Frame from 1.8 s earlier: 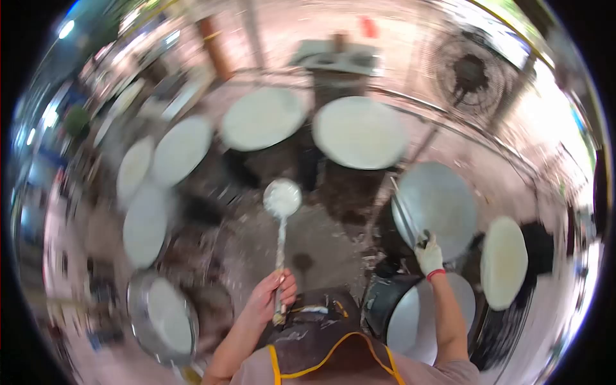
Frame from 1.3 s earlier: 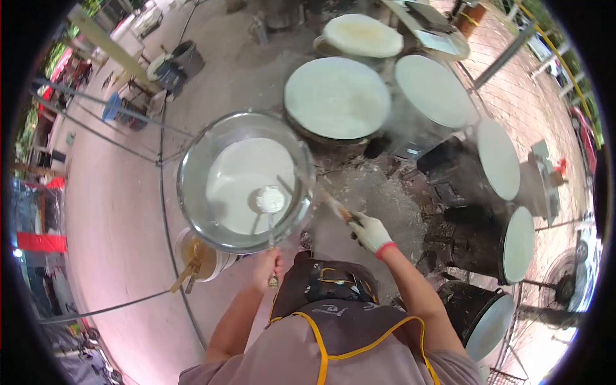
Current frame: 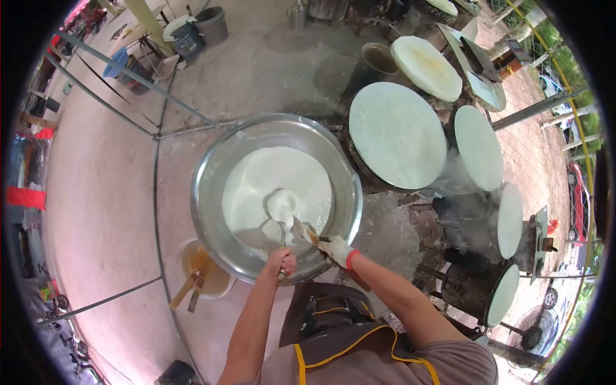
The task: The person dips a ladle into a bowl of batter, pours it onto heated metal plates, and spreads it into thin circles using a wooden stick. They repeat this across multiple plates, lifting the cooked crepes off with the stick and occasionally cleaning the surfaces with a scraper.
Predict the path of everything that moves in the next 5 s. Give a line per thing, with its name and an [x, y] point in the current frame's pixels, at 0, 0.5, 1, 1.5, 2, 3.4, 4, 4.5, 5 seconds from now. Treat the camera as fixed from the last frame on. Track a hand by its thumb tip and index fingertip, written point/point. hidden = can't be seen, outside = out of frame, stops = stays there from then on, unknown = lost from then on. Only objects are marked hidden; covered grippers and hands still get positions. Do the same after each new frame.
long-handled metal ladle: [283, 231] [242, 142] [430, 254] outside outside outside outside outside [445, 384]
flat wooden spreading stick: [318, 241] [331, 183] [439, 271] outside outside outside outside outside outside
left hand: [290, 247]/[285, 256] [247, 213]/[249, 237] [390, 312]/[385, 313] outside outside outside [447, 384]/outside [452, 373]/[451, 380] [441, 379]/[442, 378]
right hand: [319, 242]/[315, 244] [348, 213]/[331, 195] [434, 306]/[433, 290] outside outside outside outside outside outside

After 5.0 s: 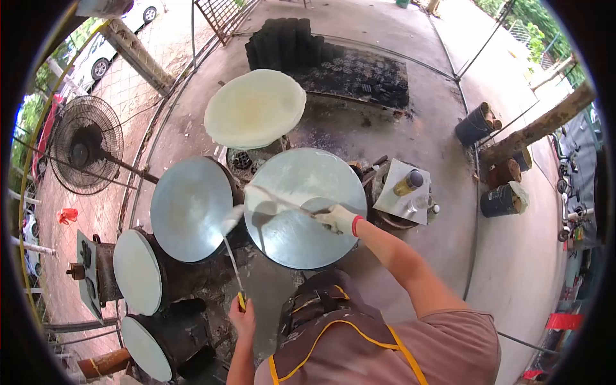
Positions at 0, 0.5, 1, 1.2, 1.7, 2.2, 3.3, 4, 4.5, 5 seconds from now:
long-handled metal ladle: [230, 252] [255, 266] [286, 284] [285, 284] [260, 301] [182, 341] [278, 338] [286, 326] [290, 319] [310, 311]
flat wooden spreading stick: [298, 209] [323, 234] [336, 214] [332, 235] [337, 270] [273, 291] [356, 262] [352, 235] [369, 247] [344, 229]
left hand: [247, 303]/[243, 297] [275, 307]/[269, 305] [295, 327]/[286, 322] [293, 329]/[285, 323] [263, 343]/[257, 336] [215, 371]/[212, 366] [298, 367]/[301, 362] [299, 360]/[302, 354] [297, 348]/[299, 345] [313, 336]/[316, 338]
right hand: [318, 219]/[317, 222] [352, 234]/[356, 238] [347, 220]/[343, 218] [349, 237]/[344, 234] [338, 290]/[334, 284] [269, 302]/[269, 298] [363, 276]/[363, 272] [357, 243]/[356, 233] [366, 254]/[365, 245] [356, 239]/[353, 233]

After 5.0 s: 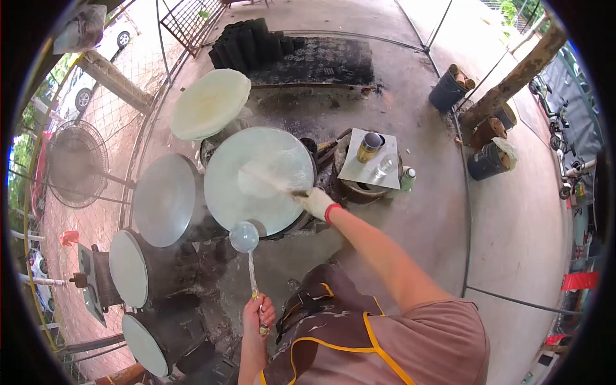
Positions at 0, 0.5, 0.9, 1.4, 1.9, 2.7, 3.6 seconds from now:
long-handled metal ladle: [252, 269] [253, 237] [227, 246] [209, 283] [118, 224] [147, 183] [129, 207]
flat wooden spreading stick: [285, 190] [291, 224] [305, 211] [281, 246] [204, 204] [172, 191] [151, 201]
left hand: [259, 296]/[262, 298] [275, 254]/[272, 256] [242, 277]/[242, 279] [218, 297]/[218, 304] [127, 245]/[127, 247] [146, 209]/[145, 205] [125, 238]/[123, 224]
right hand: [299, 198]/[296, 194] [303, 239]/[300, 236] [309, 221]/[309, 214] [304, 247]/[300, 240] [211, 220]/[213, 214] [171, 203]/[177, 200] [152, 208]/[158, 207]

